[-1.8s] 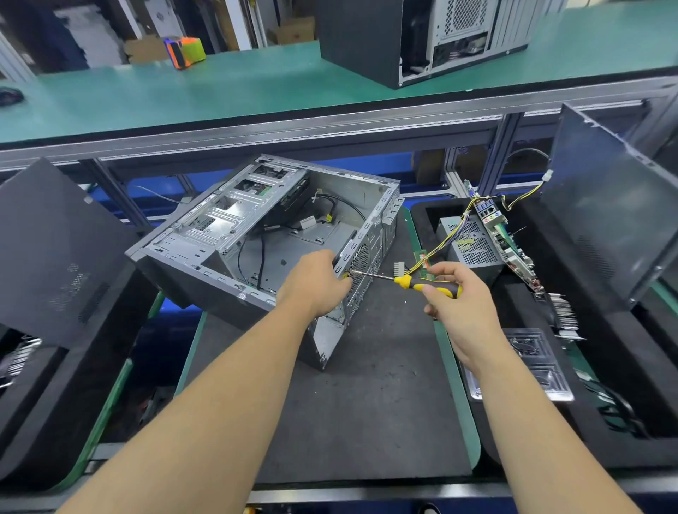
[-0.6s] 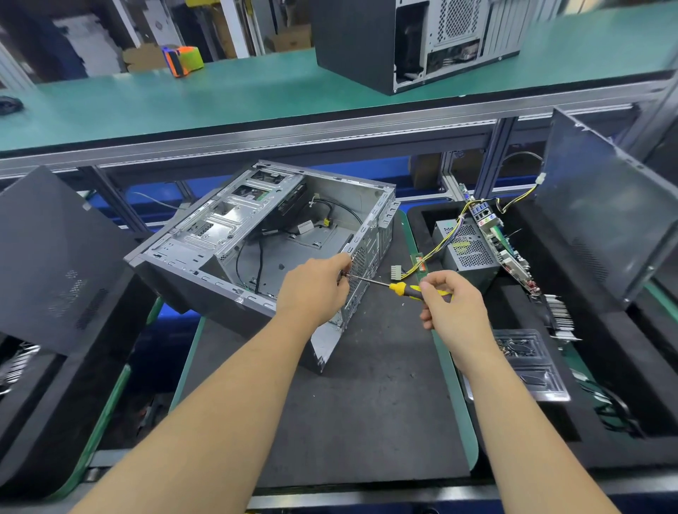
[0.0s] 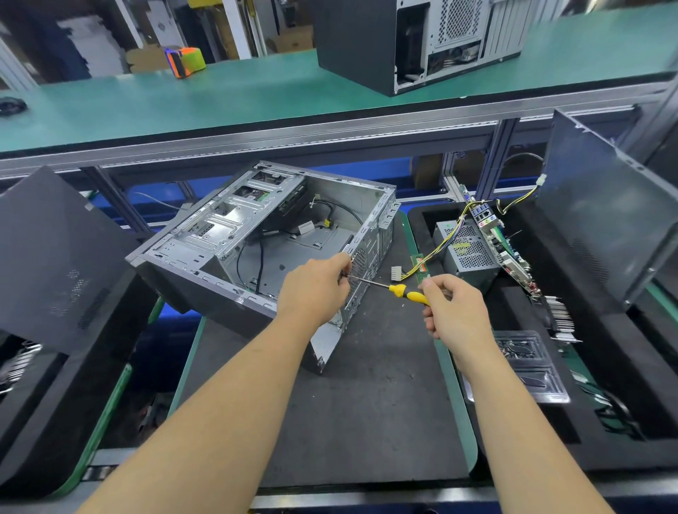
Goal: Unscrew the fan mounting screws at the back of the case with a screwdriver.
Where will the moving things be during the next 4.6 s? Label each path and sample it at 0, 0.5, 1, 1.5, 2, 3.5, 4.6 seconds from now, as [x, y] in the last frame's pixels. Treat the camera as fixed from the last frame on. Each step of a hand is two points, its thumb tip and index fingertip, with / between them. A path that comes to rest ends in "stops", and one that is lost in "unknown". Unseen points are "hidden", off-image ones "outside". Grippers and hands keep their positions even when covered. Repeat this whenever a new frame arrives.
yellow and black screwdriver: [399, 289] [427, 286] [492, 288] [463, 300] [397, 314] [393, 321] [393, 320]
left hand: [341, 274]/[343, 271] [340, 277]/[341, 278] [476, 331]/[456, 323] [433, 266]/[426, 270] [341, 251]/[338, 256] [344, 284]/[342, 263] [346, 285]/[352, 256]
right hand: [428, 282]/[420, 293] [456, 285]/[445, 293] [523, 292]/[510, 297] [488, 296]/[480, 310] [410, 302]/[412, 316] [411, 323]/[411, 330] [414, 309]/[408, 316]

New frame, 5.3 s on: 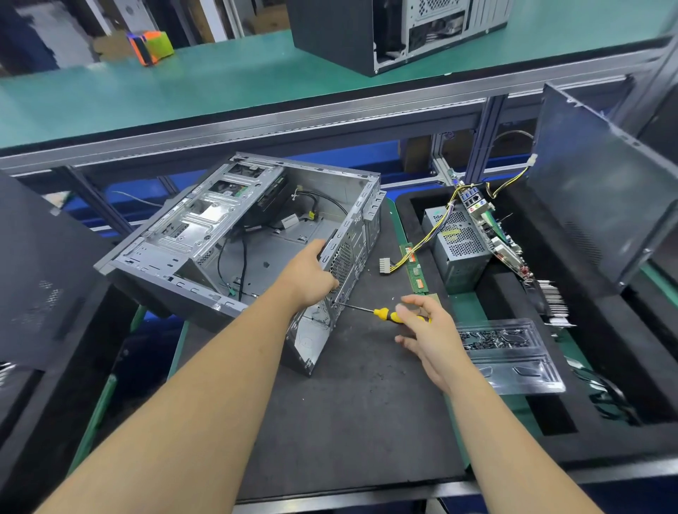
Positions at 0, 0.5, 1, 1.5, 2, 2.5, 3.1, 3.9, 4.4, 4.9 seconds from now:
right hand: [399, 306]/[398, 302] [399, 314]/[402, 301] [404, 308]/[398, 314] [408, 303]/[399, 318] [406, 312]/[402, 307] [407, 310]/[400, 320] [412, 298]/[401, 312] [416, 295]/[403, 304] [408, 320]/[404, 303] [407, 314]/[402, 312]

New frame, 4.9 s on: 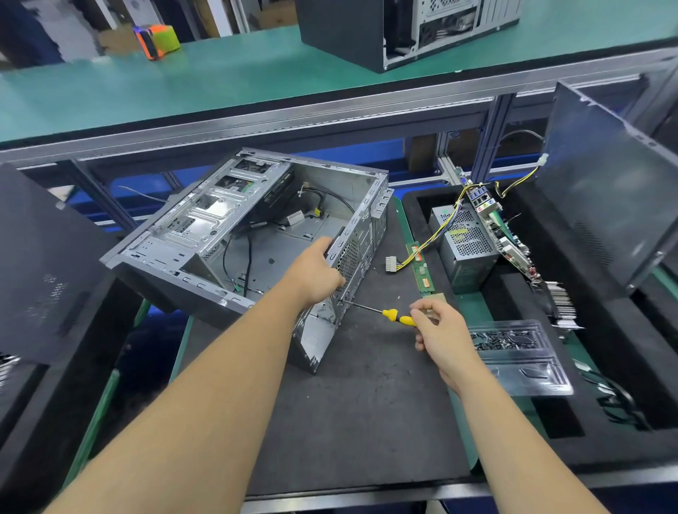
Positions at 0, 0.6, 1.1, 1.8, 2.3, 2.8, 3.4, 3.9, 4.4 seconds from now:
yellow and black screwdriver: [391, 314] [391, 316] [392, 315] [392, 316] [391, 317] [393, 316] [402, 320] [409, 321] [412, 322]
left hand: [337, 280]/[342, 249] [338, 280]/[342, 250] [338, 279]/[342, 250] [338, 281]/[343, 250] [338, 280]/[342, 247] [338, 280]/[344, 249] [338, 281]/[342, 249] [335, 277]/[340, 240] [360, 306]/[362, 288]
right hand: [414, 314]/[408, 312] [413, 308]/[409, 317] [418, 308]/[409, 323] [413, 311]/[407, 322] [418, 305]/[409, 326] [406, 307]/[407, 317] [418, 323]/[415, 324] [428, 323]/[425, 325] [431, 325]/[427, 328]

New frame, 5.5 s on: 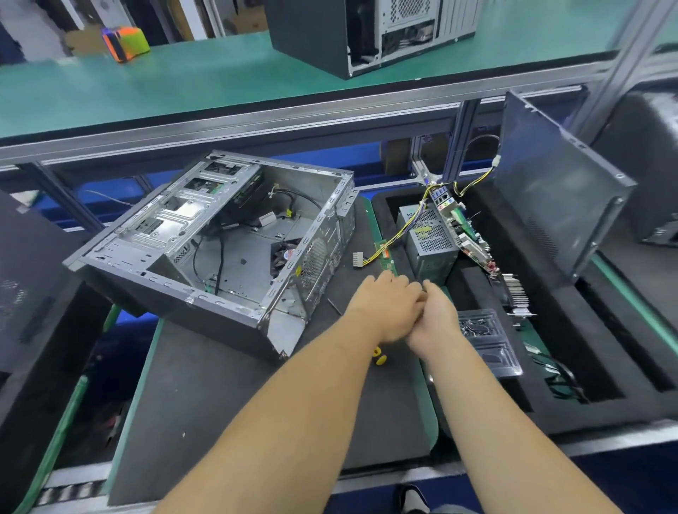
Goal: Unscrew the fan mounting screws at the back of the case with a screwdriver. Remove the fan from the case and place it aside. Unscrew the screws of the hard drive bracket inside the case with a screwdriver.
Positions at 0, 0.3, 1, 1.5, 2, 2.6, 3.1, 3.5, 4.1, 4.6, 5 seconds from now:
yellow and black screwdriver: [375, 352] [375, 352] [375, 352] [375, 352] [375, 352] [375, 352] [375, 352] [375, 352] [375, 352] [377, 300] [394, 215]
open computer case: [220, 244] [220, 244] [220, 244] [220, 244] [220, 244] [220, 244] [220, 244] [220, 244] [220, 244] [220, 244] [235, 250]
black cooling fan: [284, 258] [284, 258] [288, 251] [297, 248] [284, 131] [407, 233] [422, 260] [437, 234] [435, 239] stops
green motherboard: [461, 226] [461, 226] [461, 226] [461, 226] [461, 226] [461, 226] [463, 209] [475, 197] [448, 212] stops
left hand: [420, 302]/[407, 301] [423, 280]/[416, 276] [290, 252]/[272, 248] [301, 255]/[283, 233] [304, 152]/[274, 124] [424, 255]/[374, 222] [414, 261]/[404, 255] [427, 245]/[405, 232] [402, 224]/[405, 208] [329, 234]/[315, 231] [329, 272]/[316, 263]
right hand: [420, 284]/[406, 286] [466, 297]/[444, 305] [357, 306]/[364, 331] [360, 309]/[372, 328] [358, 305]/[360, 324] [412, 235]/[422, 237] [464, 235]/[455, 237] [477, 231]/[469, 236] [390, 280]/[395, 288] [373, 311]/[374, 316] [377, 213]/[378, 227]

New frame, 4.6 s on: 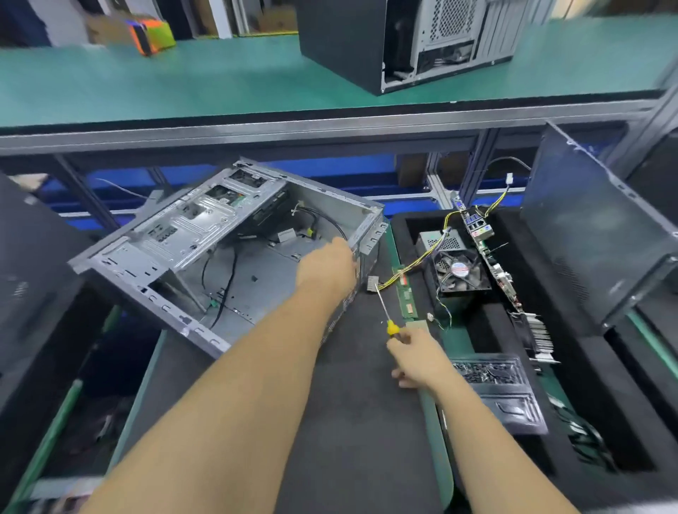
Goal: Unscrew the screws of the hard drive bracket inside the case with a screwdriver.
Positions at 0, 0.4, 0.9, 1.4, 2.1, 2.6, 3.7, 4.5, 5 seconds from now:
yellow and black screwdriver: [392, 329] [416, 246] [378, 252] [386, 323] [370, 191] [385, 255] [330, 195] [332, 207] [319, 210]
open computer case: [235, 260] [251, 268] [251, 266] [226, 269] [269, 271] [286, 267] [283, 280] [280, 272] [281, 271]
left hand: [351, 258]/[336, 254] [348, 301]/[334, 289] [334, 306]/[298, 309] [357, 245]/[343, 249] [331, 328]/[311, 308] [283, 275]/[269, 292] [298, 277]/[300, 279] [308, 267]/[303, 276] [310, 267]/[304, 275]
right hand: [391, 346]/[392, 351] [405, 243]/[404, 258] [369, 253]/[381, 278] [358, 316]/[352, 339] [370, 199]/[375, 203] [394, 259]/[411, 247] [351, 208]/[359, 200] [337, 184]/[348, 164] [322, 183]/[332, 170]

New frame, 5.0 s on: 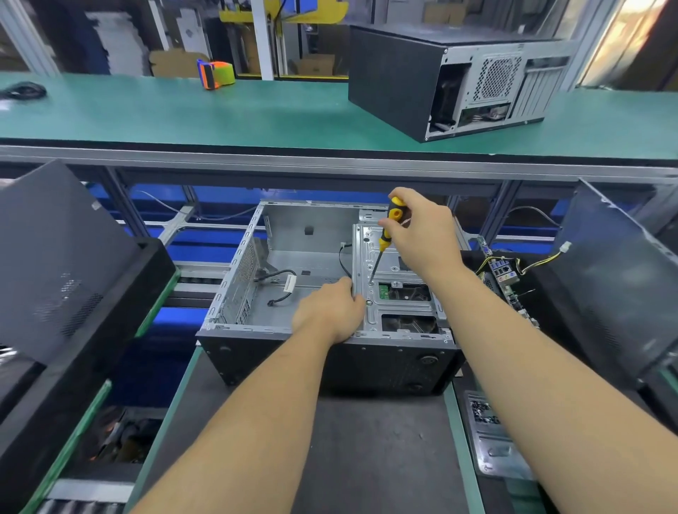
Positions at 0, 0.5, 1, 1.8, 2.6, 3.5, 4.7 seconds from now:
yellow and black screwdriver: [386, 241] [381, 241] [389, 241] [381, 242] [368, 247] [381, 244] [375, 238]
right hand: [382, 217]/[391, 205] [373, 213]/[394, 206] [382, 193]/[417, 216] [387, 223]/[383, 223] [368, 229]/[354, 226] [377, 213]/[388, 219] [366, 245]/[364, 226]

